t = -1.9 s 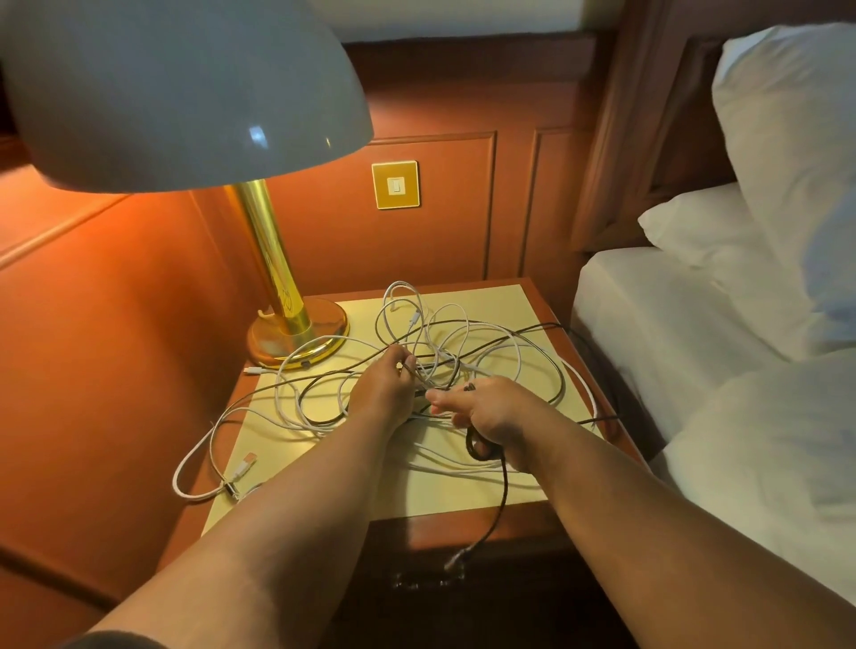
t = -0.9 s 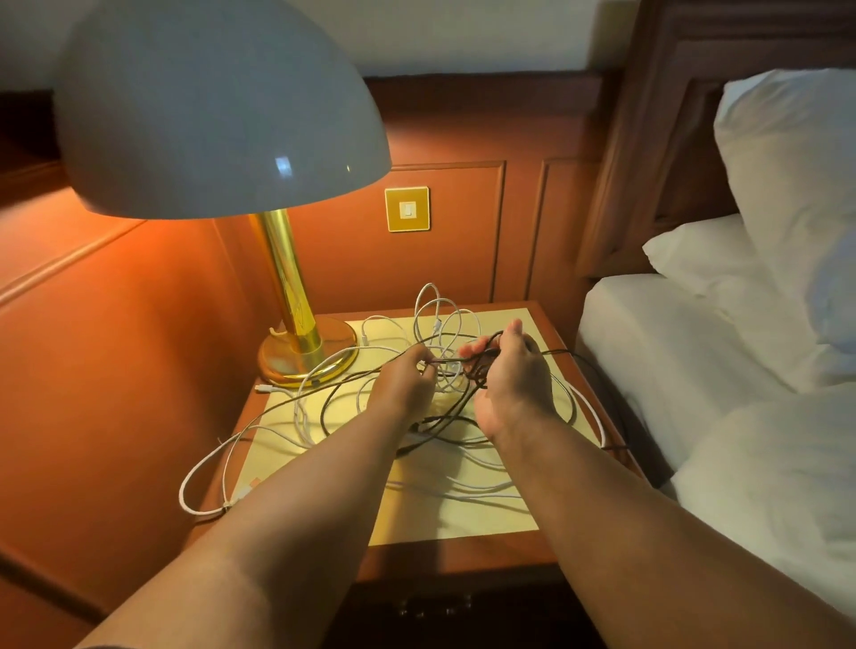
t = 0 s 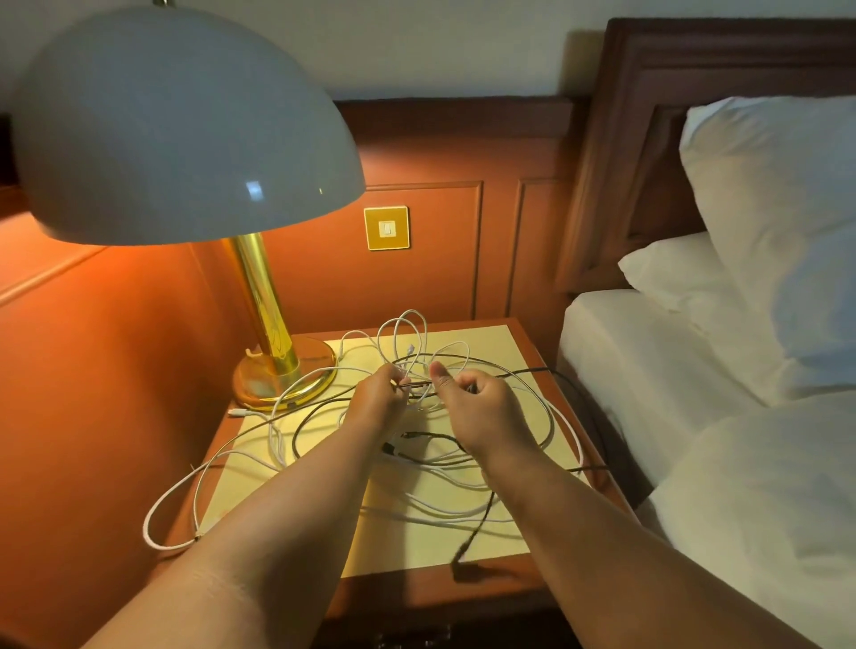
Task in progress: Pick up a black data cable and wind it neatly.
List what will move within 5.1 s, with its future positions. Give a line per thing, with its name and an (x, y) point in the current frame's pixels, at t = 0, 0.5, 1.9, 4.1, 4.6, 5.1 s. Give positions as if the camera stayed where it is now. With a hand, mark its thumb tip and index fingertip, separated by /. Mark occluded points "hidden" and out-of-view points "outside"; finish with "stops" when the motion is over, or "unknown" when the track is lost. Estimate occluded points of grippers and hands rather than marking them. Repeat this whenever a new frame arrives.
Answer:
black data cable: (461, 389) (465, 366) (381, 480) (401, 593) (387, 548) (357, 582)
left hand: (406, 377)/(406, 380) (402, 379)/(400, 389) (276, 422)/(275, 421) unknown
right hand: (432, 359)/(446, 401) (480, 331)/(474, 364) (370, 437)/(362, 456) (347, 524)/(365, 530) (432, 576)/outside (378, 610)/outside

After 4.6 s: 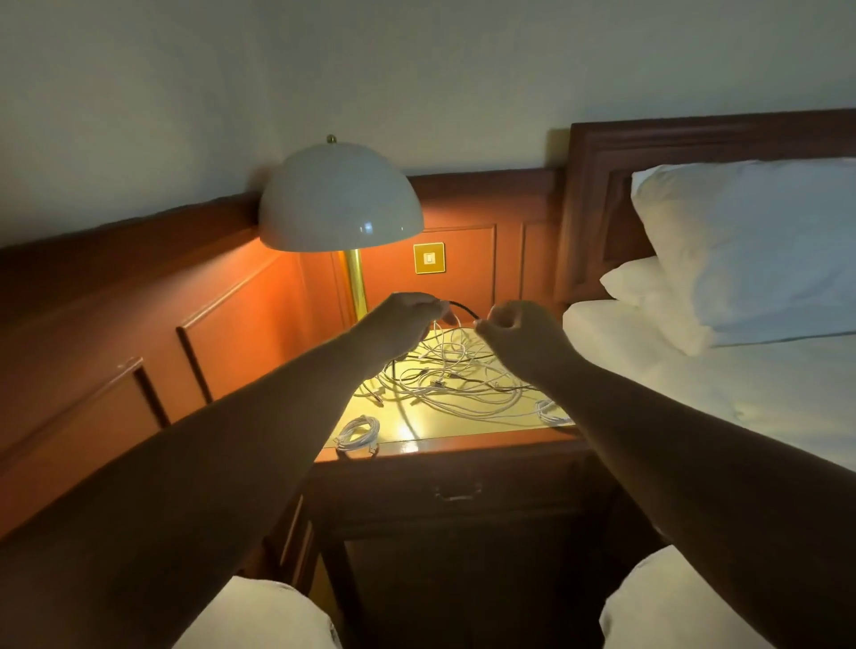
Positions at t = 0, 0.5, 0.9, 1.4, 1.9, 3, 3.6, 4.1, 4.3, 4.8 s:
black data cable: (461, 309) (449, 335) (433, 393) (453, 435) (471, 423) (471, 426) (462, 445) (476, 412) (466, 432) (454, 430)
right hand: (474, 322)/(489, 342) (458, 334)/(448, 351) (452, 352)/(470, 364) (445, 443)/(449, 460) (471, 396)/(446, 399) (478, 397)/(452, 394) (451, 429)/(455, 457) (474, 402)/(460, 413) (457, 432)/(462, 453) (468, 408)/(464, 413)

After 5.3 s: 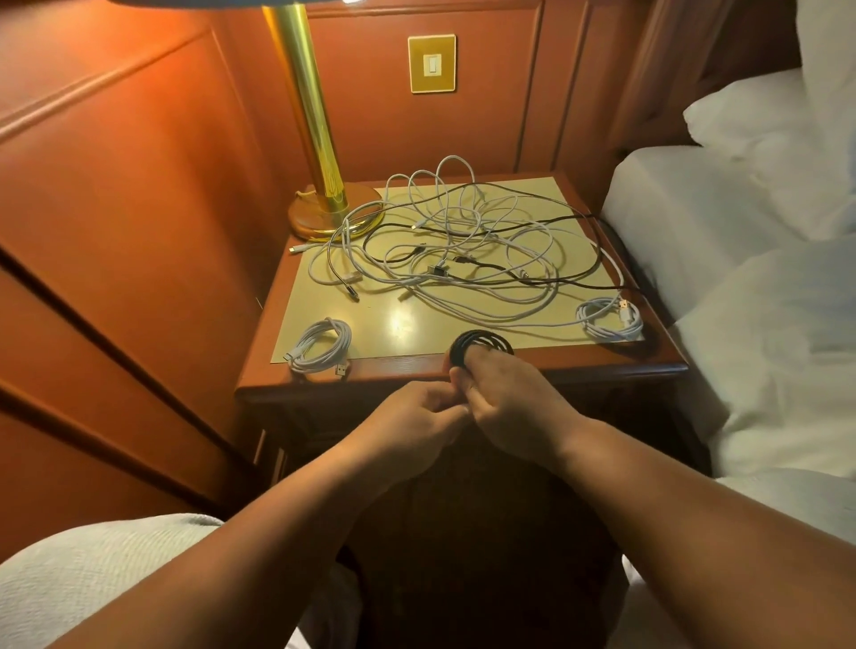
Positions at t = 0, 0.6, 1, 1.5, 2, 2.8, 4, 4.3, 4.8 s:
black data cable: (477, 348) (462, 396) (465, 384) (466, 384) (456, 380) (467, 386) (449, 365) (450, 364) (468, 356)
left hand: (481, 404)/(489, 417) (447, 364)/(462, 375) (455, 379)/(464, 366) (469, 382)/(491, 375) (445, 372)/(469, 377) (435, 371)/(444, 344) (436, 366)/(453, 375) (455, 384)/(459, 362) (435, 375)/(448, 341)
right hand: (451, 372)/(447, 380) (466, 354)/(491, 390) (477, 336)/(507, 368) (479, 340)/(508, 376) (466, 336)/(462, 381) (473, 342)/(467, 370) (474, 342)/(452, 368) (471, 341)/(456, 375) (478, 336)/(471, 348)

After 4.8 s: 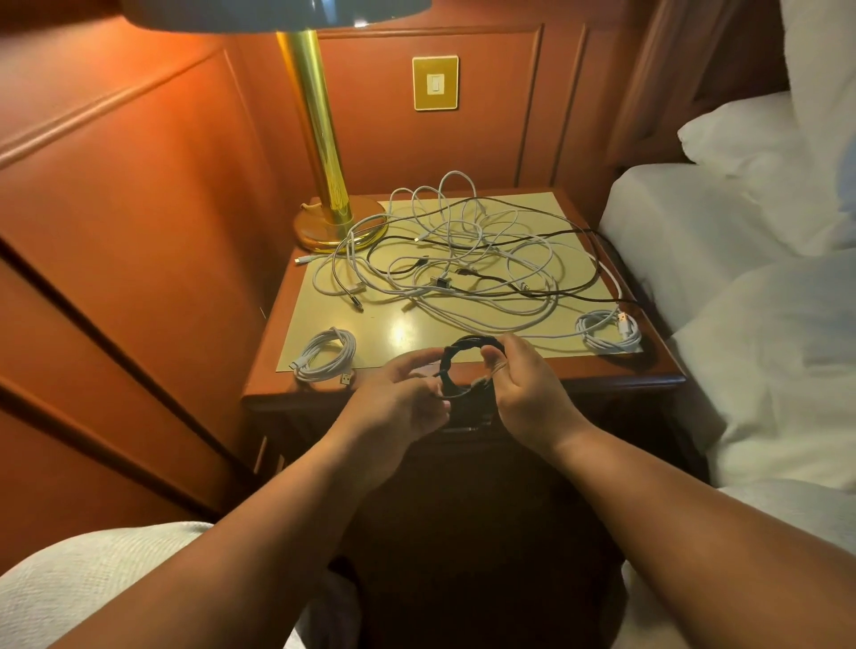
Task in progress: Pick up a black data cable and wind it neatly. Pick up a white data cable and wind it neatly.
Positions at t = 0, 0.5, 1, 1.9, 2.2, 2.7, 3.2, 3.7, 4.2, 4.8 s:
black data cable: (471, 367) (470, 366) (438, 379) (442, 378) (434, 378) (405, 478) (337, 619) (377, 336) (337, 309) (311, 322)
coiled white cable: (324, 355) (324, 355) (324, 355) (324, 355) (324, 355) (324, 355) (324, 355) (336, 352) (289, 328) (306, 342)
left hand: (439, 384)/(452, 352) (442, 373)/(462, 375) (419, 372)/(436, 373) (424, 375)/(433, 365) (440, 374)/(433, 354) (452, 382)/(452, 362) (433, 395)/(419, 332) (362, 375)/(347, 319) (268, 298)/(288, 323) (295, 329)/(274, 308)
right hand: (481, 347)/(474, 359) (496, 348)/(477, 367) (452, 386)/(428, 390) (457, 383)/(436, 384) (461, 378)/(433, 387) (463, 382)/(427, 389) (449, 367)/(437, 371) (432, 338)/(429, 336) (389, 336)/(395, 331) (371, 331)/(386, 319)

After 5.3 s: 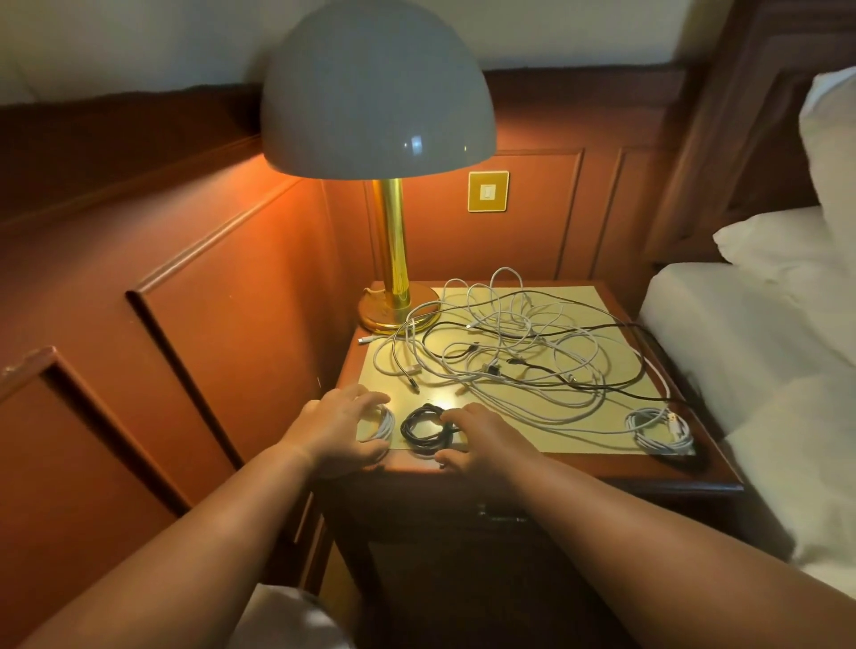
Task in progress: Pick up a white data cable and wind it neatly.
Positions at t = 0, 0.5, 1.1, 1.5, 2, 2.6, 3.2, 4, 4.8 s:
white data cable: hidden hidden (584, 380) (570, 347) (538, 354) (577, 333) (630, 339) (741, 325) (663, 345)
left hand: (393, 437)/(391, 394) (531, 438)/(533, 416) (556, 400)/(550, 396) (498, 367)/(499, 372) (522, 339)/(512, 334) (506, 327)/(503, 332) (581, 332)/(603, 327) (652, 382)/(645, 365) (646, 370)/(627, 350)
right hand: (435, 452)/(437, 411) (613, 420)/(601, 411) (618, 371)/(609, 370) (636, 326)/(632, 316) (531, 387)/(539, 364) (598, 322)/(581, 302) (638, 342)/(611, 335) (749, 310)/(729, 326) (641, 362)/(657, 369)

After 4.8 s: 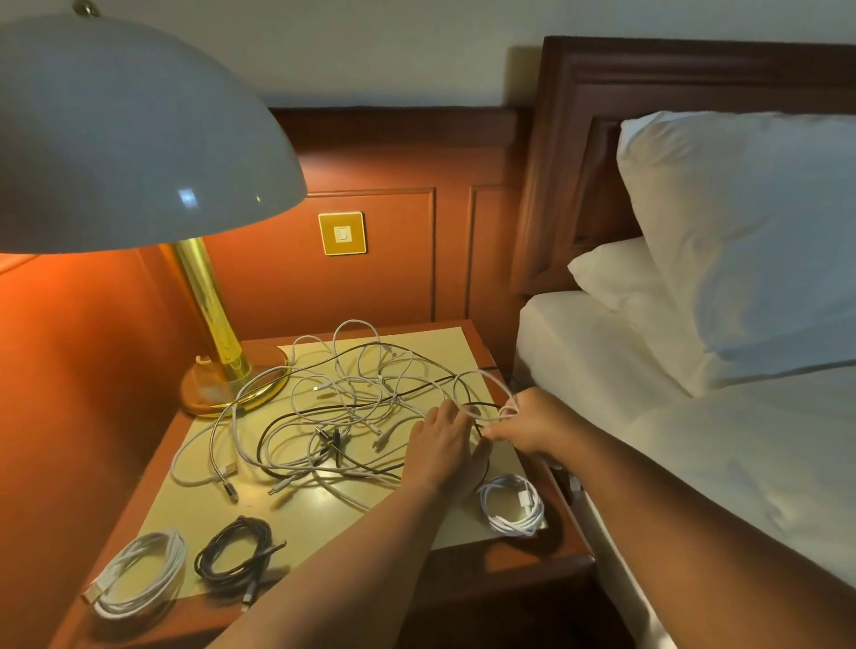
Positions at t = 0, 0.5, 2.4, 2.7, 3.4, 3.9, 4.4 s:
white data cable: (502, 405) (548, 382) hidden outside outside outside outside
left hand: (492, 431)/(477, 407) (474, 420)/(464, 404) unknown
right hand: (481, 429)/(499, 432) (544, 352)/(519, 373) unknown

